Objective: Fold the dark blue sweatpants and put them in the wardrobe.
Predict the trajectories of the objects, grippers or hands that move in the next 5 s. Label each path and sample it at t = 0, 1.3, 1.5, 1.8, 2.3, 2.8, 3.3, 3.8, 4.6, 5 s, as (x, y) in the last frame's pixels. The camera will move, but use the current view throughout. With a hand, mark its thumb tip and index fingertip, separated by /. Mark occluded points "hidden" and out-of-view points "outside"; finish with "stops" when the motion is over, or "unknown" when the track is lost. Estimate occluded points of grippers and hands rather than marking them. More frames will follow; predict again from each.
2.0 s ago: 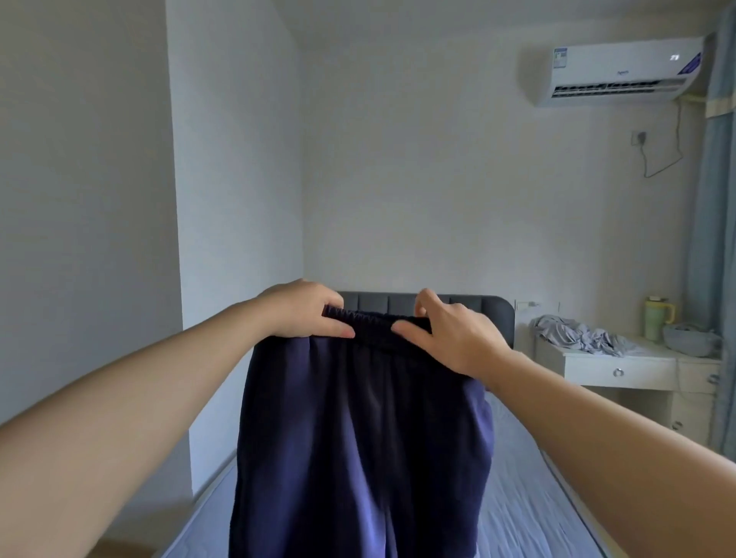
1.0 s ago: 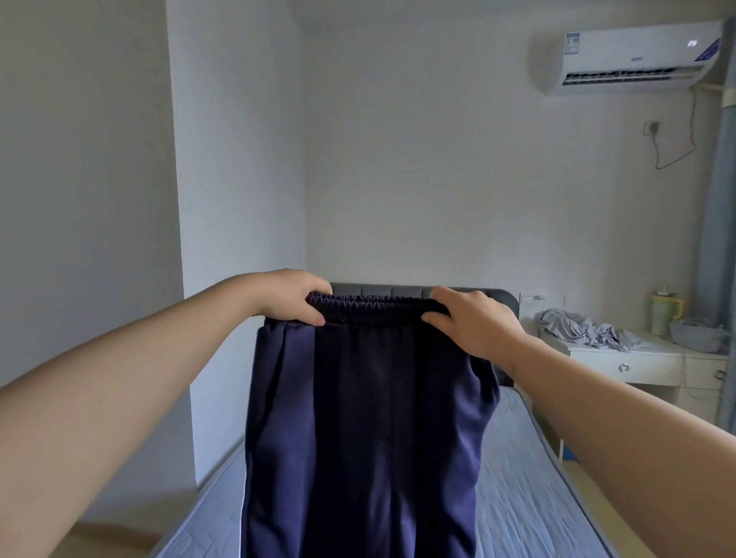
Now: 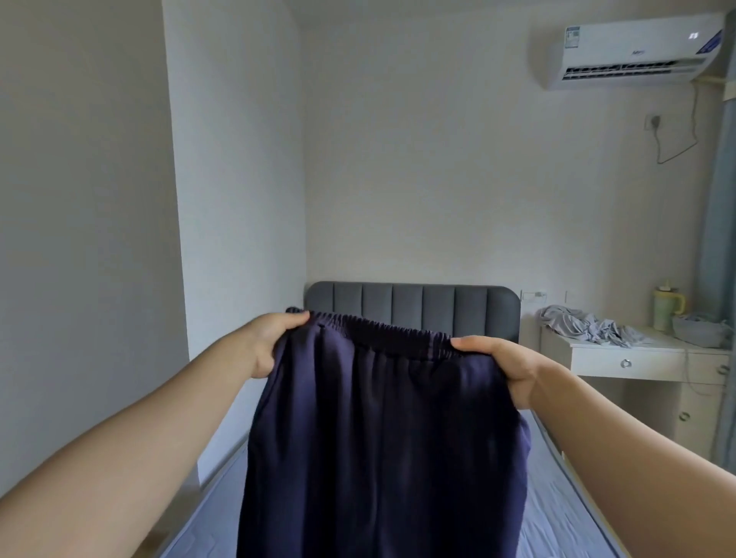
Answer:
dark blue sweatpants with white side stripes: (385, 443) (368, 400) (367, 402) (370, 411) (349, 435) (329, 460) (303, 384) (272, 346) (285, 473) (231, 376)
left hand: (314, 315)/(325, 334) (327, 294)/(338, 225) (317, 289)/(344, 240) (342, 303)/(339, 254) (298, 352)/(301, 328) (286, 369)/(263, 376) (265, 274)/(252, 271) (233, 226)/(221, 229) (206, 333)/(211, 339) (194, 239)/(186, 236)
right hand: (444, 348)/(439, 368) (392, 287)/(415, 250) (381, 285)/(386, 254) (376, 281)/(383, 255) (382, 319)/(370, 310) (357, 351)/(367, 362) (331, 277)/(328, 278) (327, 215)/(321, 223) (313, 321)/(313, 322) (298, 247)/(287, 237)

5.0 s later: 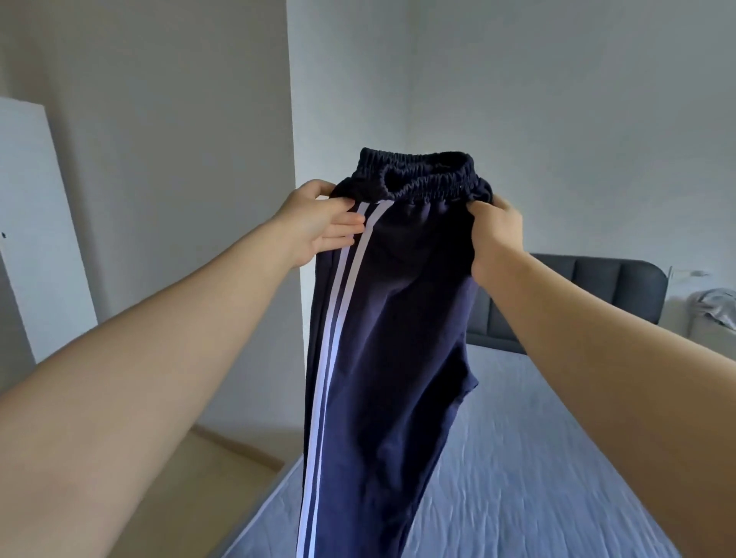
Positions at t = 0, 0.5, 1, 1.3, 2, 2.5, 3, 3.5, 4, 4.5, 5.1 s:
dark blue sweatpants with white side stripes: (391, 357) (422, 434) outside outside outside outside outside outside outside outside outside
left hand: (355, 200)/(348, 196) (358, 365)/(342, 356) outside outside outside outside outside outside outside outside outside
right hand: (469, 209)/(458, 197) (492, 339)/(497, 333) outside outside outside outside outside outside outside outside outside

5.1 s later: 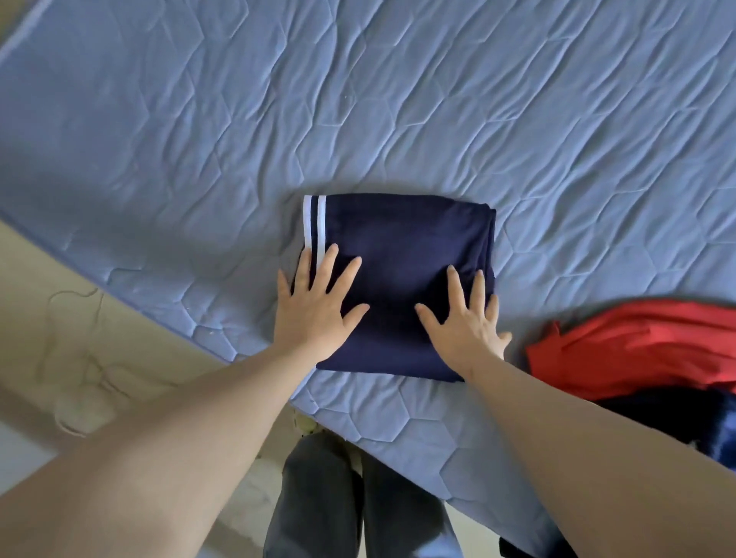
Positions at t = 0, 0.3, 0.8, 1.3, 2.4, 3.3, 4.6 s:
dark blue sweatpants with white side stripes: (397, 285) (396, 285) (395, 287) (363, 337) hidden hidden hidden
left hand: (365, 301)/(355, 252) (360, 304)/(353, 265) (342, 294)/(300, 260) (314, 322)/(313, 337) unknown
right hand: (418, 302)/(450, 263) (404, 306)/(440, 269) (440, 302)/(482, 293) (419, 326)/(420, 334) unknown

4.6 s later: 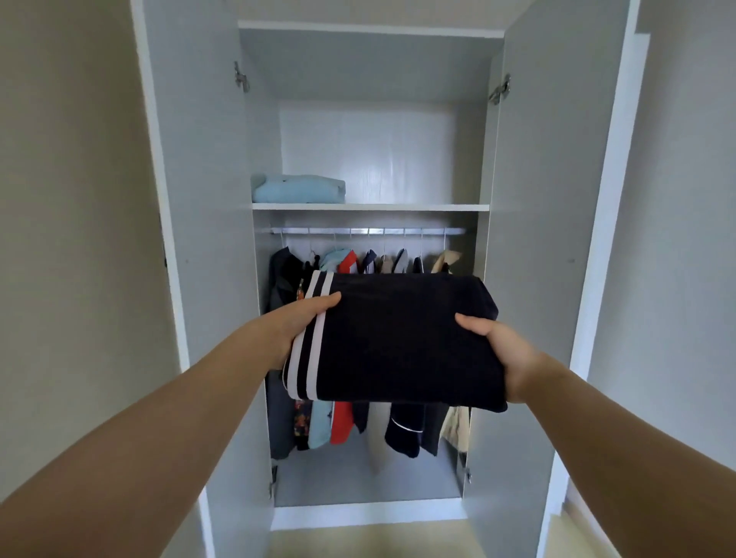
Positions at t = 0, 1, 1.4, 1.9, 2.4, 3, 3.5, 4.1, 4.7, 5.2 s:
dark blue sweatpants with white side stripes: (393, 339) (391, 191) (385, 176) (387, 191) (390, 193) (379, 192) (378, 191) (371, 189) hidden hidden
left hand: (347, 297)/(346, 324) (363, 174)/(364, 187) (362, 159)/(362, 170) (365, 179)/(366, 187) (367, 180)/(361, 181) (374, 186)/(372, 190) (370, 185)/(366, 195) (387, 196)/(391, 189) (462, 279)/(464, 274) (599, 459)/(606, 460)
right hand: (449, 320)/(444, 334) (418, 178)/(415, 184) (409, 165)/(406, 170) (406, 181)/(407, 184) (416, 176)/(421, 169) (386, 190)/(384, 196) (386, 187)/(387, 194) (399, 198)/(396, 197) (470, 283)/(468, 279) (612, 495)/(599, 481)

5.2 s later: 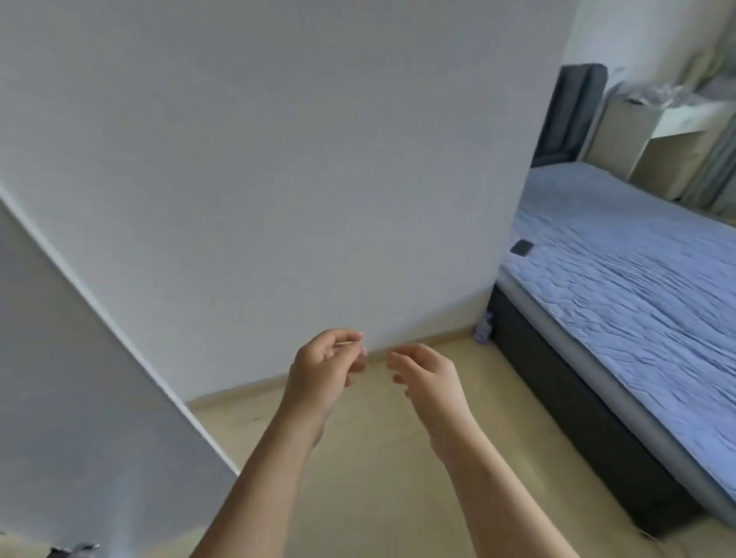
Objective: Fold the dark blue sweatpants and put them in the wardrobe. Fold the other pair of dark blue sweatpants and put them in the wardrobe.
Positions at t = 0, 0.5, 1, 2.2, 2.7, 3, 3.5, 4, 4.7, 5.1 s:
left hand: (356, 344)/(368, 337) (700, 368)/(726, 371) outside outside outside outside outside outside outside outside
right hand: (388, 352)/(382, 356) outside outside outside outside outside outside outside outside outside

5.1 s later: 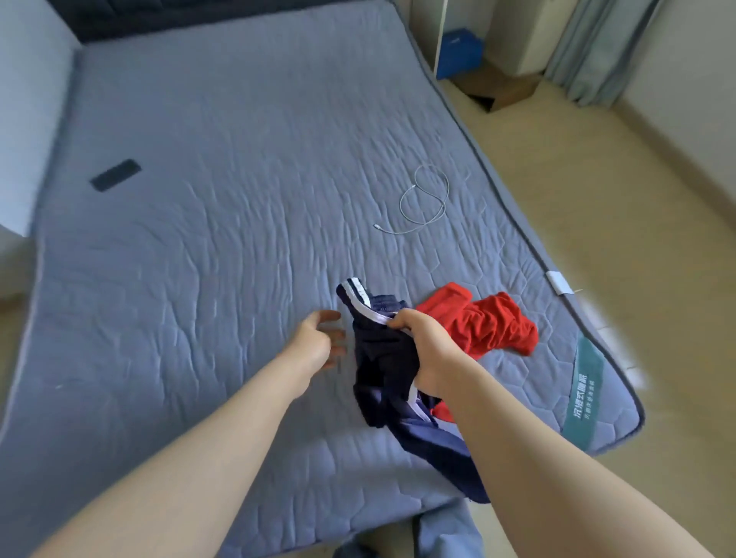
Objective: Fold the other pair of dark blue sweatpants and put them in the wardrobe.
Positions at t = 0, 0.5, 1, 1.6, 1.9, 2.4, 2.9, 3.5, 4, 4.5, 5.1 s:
shiny dark blue sweatpants with white side stripes: (393, 374) (285, 357) (252, 343) (245, 236) (113, 67) outside hidden outside outside outside hidden
left hand: (320, 334)/(342, 316) (193, 289)/(187, 271) (108, 162)/(78, 155) (11, 156)/(40, 148) unknown
right hand: (387, 327)/(380, 333) (273, 286)/(259, 282) (114, 211)/(122, 175) unknown

